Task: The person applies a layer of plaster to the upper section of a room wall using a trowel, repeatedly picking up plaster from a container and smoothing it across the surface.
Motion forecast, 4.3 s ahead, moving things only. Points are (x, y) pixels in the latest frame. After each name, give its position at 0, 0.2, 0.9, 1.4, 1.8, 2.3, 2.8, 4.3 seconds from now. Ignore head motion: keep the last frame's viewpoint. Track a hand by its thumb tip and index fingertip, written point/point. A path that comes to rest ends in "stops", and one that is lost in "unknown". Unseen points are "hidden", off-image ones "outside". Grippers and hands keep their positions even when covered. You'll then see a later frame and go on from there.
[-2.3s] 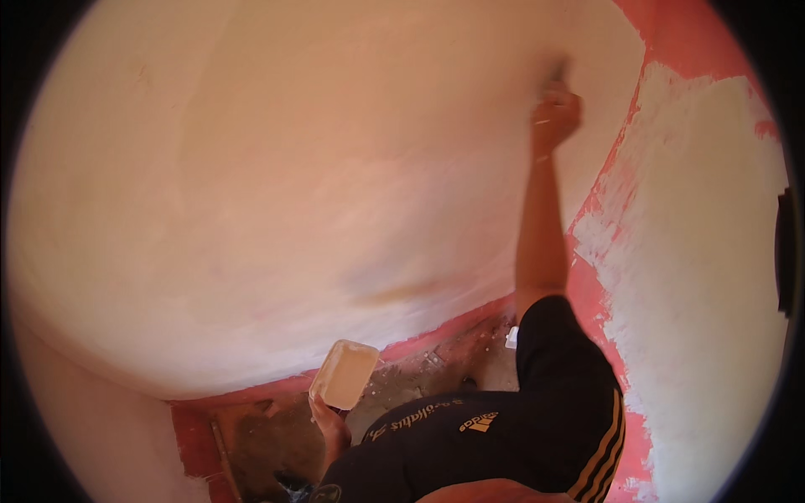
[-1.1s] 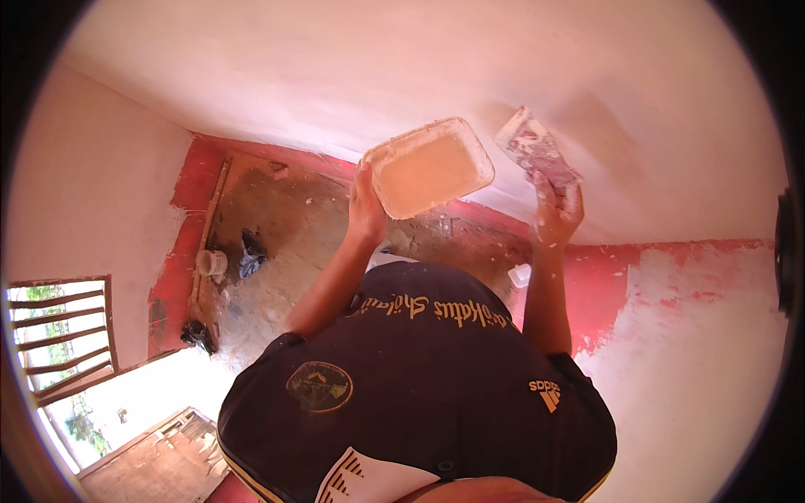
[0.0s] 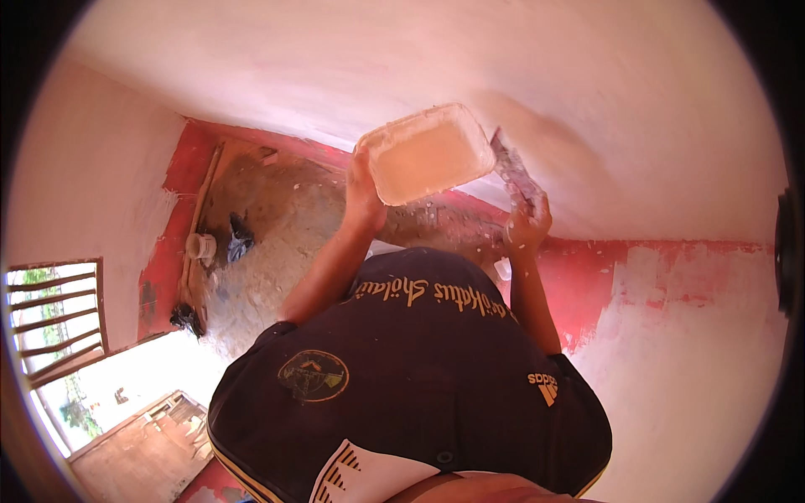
rectangular plastic plaster tub: (426, 153) (424, 172) (409, 176) (418, 183) (401, 168) (388, 182) (393, 170) (393, 188)
plaster-stained flat trowel: (513, 167) (499, 180) (492, 175) (500, 185) (477, 167) (467, 180) (493, 160) (450, 183)
left hand: (372, 147)/(389, 135) (366, 161)/(388, 151) (356, 171)/(373, 159) (366, 177)/(380, 164) (342, 165)/(362, 153) (335, 181)/(354, 168) (330, 169)/(353, 154) (341, 173)/(358, 164)
right hand: (510, 191)/(514, 184) (505, 204)/(510, 195) (493, 201)/(496, 195) (499, 206)/(504, 199) (480, 192)/(483, 184) (473, 204)/(475, 205) (513, 180)/(514, 161) (483, 185)/(448, 162)

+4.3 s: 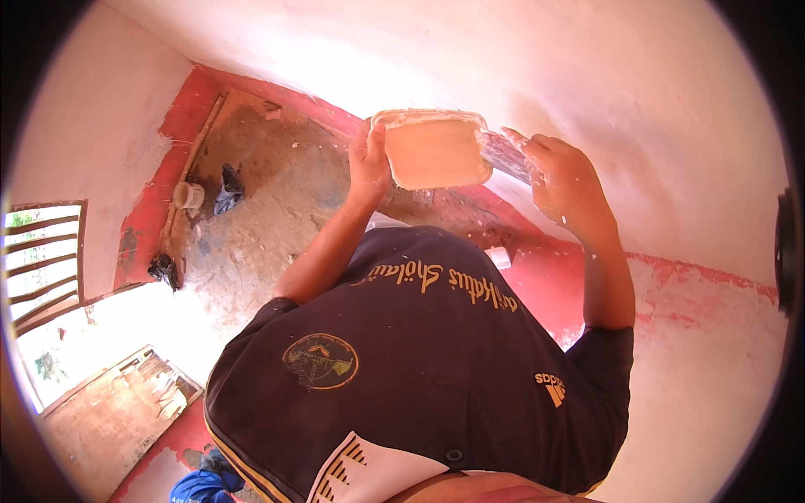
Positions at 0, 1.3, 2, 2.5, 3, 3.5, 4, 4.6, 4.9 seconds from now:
rectangular plastic plaster tub: (433, 150) (452, 146) (447, 143) (436, 129) (427, 123) (422, 124) (380, 70) (297, 56) (286, 52)
plaster-stained flat trowel: (507, 155) (515, 146) (471, 160) (470, 154) (475, 151) (482, 155) (470, 79) (591, 72) (433, 11)
left hand: (378, 123)/(396, 117) (402, 126)/(416, 114) (418, 124)/(425, 115) (412, 116)/(411, 110) (396, 116)/(394, 107) (379, 111)/(393, 106) (337, 53)/(354, 51) (261, 43)/(280, 42) (251, 42)/(270, 40)
right hand: (541, 164)/(510, 132) (538, 147)/(519, 114) (491, 160)/(471, 134) (482, 138)/(466, 121) (501, 146)/(492, 128) (491, 177)/(497, 152) (477, 94)/(484, 85) (569, 68)/(599, 78) (452, 6)/outside

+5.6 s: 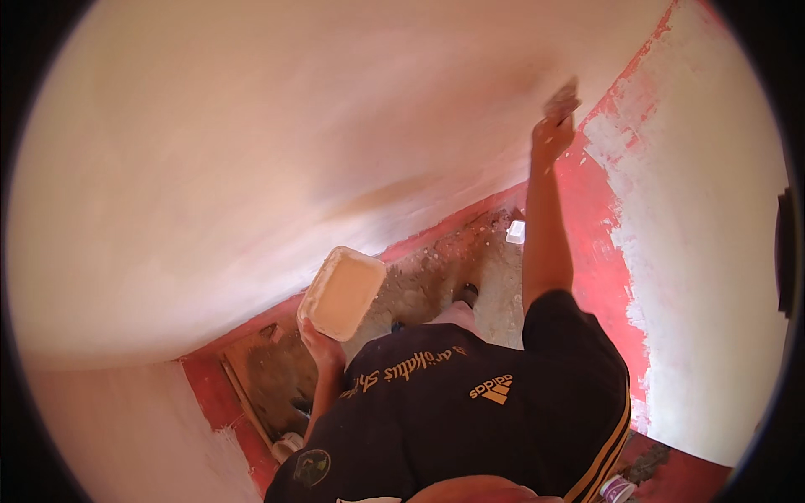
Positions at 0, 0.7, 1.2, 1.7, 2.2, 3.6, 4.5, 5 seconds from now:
rectangular plastic plaster tub: (343, 293) (310, 308) (318, 300) (309, 309) (310, 312) (446, 223) (428, 249) (347, 294)
plaster-stained flat trowel: (562, 101) (433, 136) (474, 130) (458, 141) (516, 134) (557, 87) (525, 123) (399, 203)
left hand: (305, 317)/(311, 298) (280, 332)/(286, 313) (286, 320)/(290, 303) (279, 332)/(283, 314) (278, 333)/(282, 315) (422, 244)/(413, 228) (408, 282)/(400, 265) (319, 338)/(317, 314)
right hand: (560, 108)/(560, 96) (428, 156)/(428, 149) (458, 152)/(463, 141) (436, 171)/(445, 151) (507, 147)/(506, 136) (554, 104)/(551, 95) (518, 137)/(516, 122) (417, 219)/(416, 197)

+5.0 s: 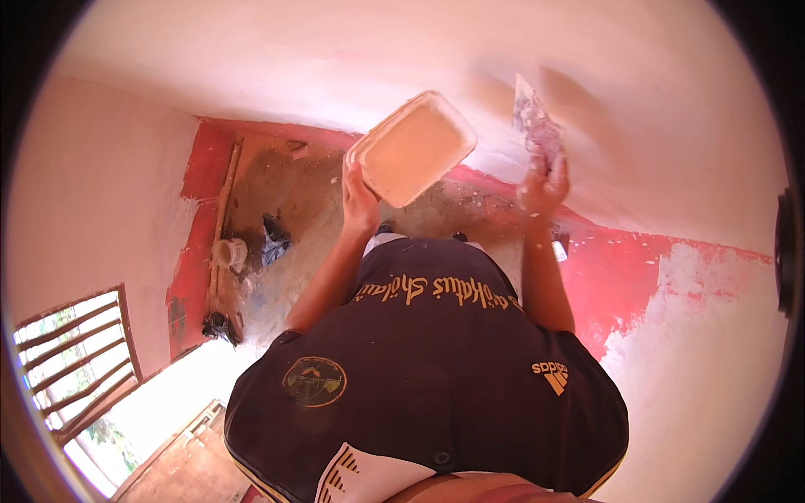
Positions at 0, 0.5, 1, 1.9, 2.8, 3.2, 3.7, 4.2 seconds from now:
rectangular plastic plaster tub: (413, 148) (252, 164) (209, 201) (217, 199) (268, 173) (358, 163) (513, 155) (499, 169)
plaster-stained flat trowel: (536, 121) (265, 152) (211, 187) (235, 215) (300, 180) (424, 181) (581, 200) (655, 180)
left hand: (350, 162)/(368, 142) (220, 182)/(232, 160) (190, 222)/(195, 196) (204, 216)/(210, 194) (237, 180)/(257, 164) (310, 162)/(337, 152) (466, 134)/(491, 136) (452, 154)/(476, 156)
right hand: (538, 147)/(553, 131) (289, 151)/(259, 125) (229, 192)/(202, 179) (231, 203)/(224, 186) (310, 179)/(320, 156) (434, 196)/(450, 173) (594, 211)/(602, 189) (663, 203)/(668, 196)

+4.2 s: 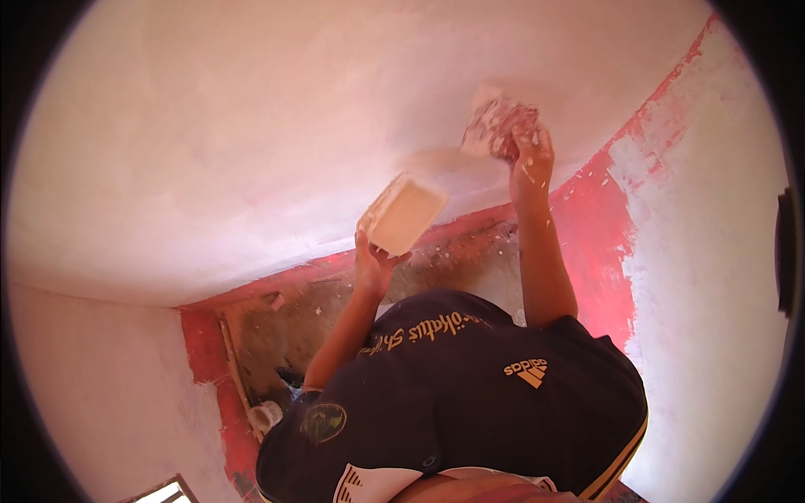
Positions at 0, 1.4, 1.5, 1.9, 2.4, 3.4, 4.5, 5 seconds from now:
rectangular plastic plaster tub: (402, 214) (234, 263) (233, 265) (221, 268) (222, 267) (299, 214) (361, 221) (379, 221)
plaster-stained flat trowel: (501, 123) (372, 73) (442, 52) (281, 133) (252, 178) (343, 74) (529, 53) (588, 60)
left hand: (361, 228)/(383, 217) (203, 279)/(221, 266) (202, 281)/(219, 269) (193, 283)/(210, 271) (193, 283)/(210, 272) (260, 236)/(280, 225) (324, 247)/(335, 233) (345, 245)/(354, 231)
right hand: (519, 131)/(521, 122) (370, 98)/(382, 70) (421, 62)/(442, 39) (286, 146)/(292, 121) (254, 164)/(252, 143) (354, 104)/(351, 73) (513, 79)/(528, 54) (572, 74)/(585, 66)

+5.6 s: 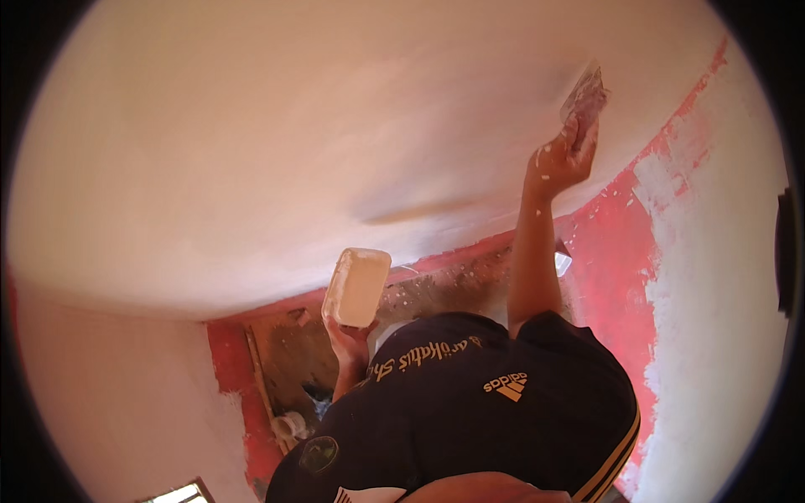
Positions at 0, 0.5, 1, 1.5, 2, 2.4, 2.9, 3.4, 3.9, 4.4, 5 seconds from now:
rectangular plastic plaster tub: (357, 287) (328, 295) (301, 273) (208, 317) (203, 325) (202, 322) (202, 322) (199, 317) (197, 327) (198, 338) (261, 327)
plaster-stained flat trowel: (584, 98) (418, 185) (335, 242) (253, 295) (204, 330) (206, 334) (197, 311) (192, 306) (186, 317) (194, 331) (262, 306)
left hand: (324, 315)/(337, 298) (297, 319)/(311, 303) (275, 297)/(278, 281) (204, 330)/(199, 315) (200, 337)/(197, 323) (195, 336)/(198, 322) (193, 334)/(198, 320) (190, 330)/(196, 316) (190, 338)/(195, 324) (190, 350)/(196, 333) (247, 340)/(248, 322)
right hand: (543, 127)/(563, 108) (412, 179)/(411, 158) (348, 245)/(348, 227) unknown

